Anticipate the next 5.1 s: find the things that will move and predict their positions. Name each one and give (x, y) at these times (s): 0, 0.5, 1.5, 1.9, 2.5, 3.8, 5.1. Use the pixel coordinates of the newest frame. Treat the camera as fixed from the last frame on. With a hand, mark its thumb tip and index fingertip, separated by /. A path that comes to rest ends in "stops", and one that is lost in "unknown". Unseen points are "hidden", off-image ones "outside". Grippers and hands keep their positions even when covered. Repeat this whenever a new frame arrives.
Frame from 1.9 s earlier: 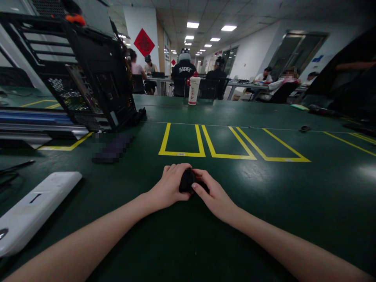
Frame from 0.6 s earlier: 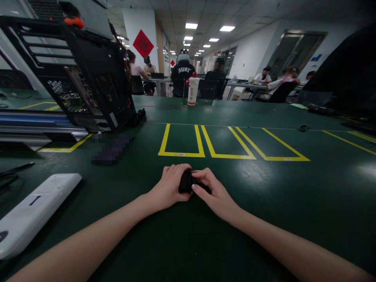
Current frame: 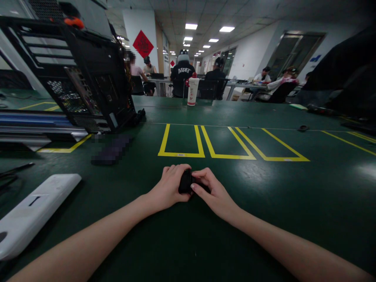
left hand: (190, 194)/(193, 171) (189, 194)/(193, 171) (190, 194)/(193, 171) (189, 194)/(193, 171) (190, 194)/(194, 172) (190, 194)/(193, 171) (91, 119)/(90, 108)

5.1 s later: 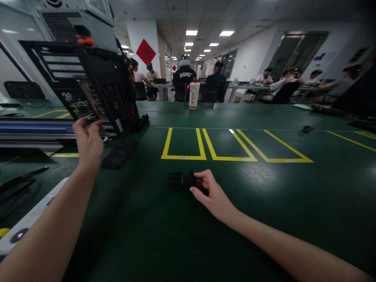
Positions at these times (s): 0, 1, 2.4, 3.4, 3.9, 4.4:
left hand: (101, 126)/(100, 116) (195, 197)/(197, 174) (190, 194)/(195, 174) (191, 195)/(197, 175) (196, 199)/(198, 174) (194, 200)/(198, 175)

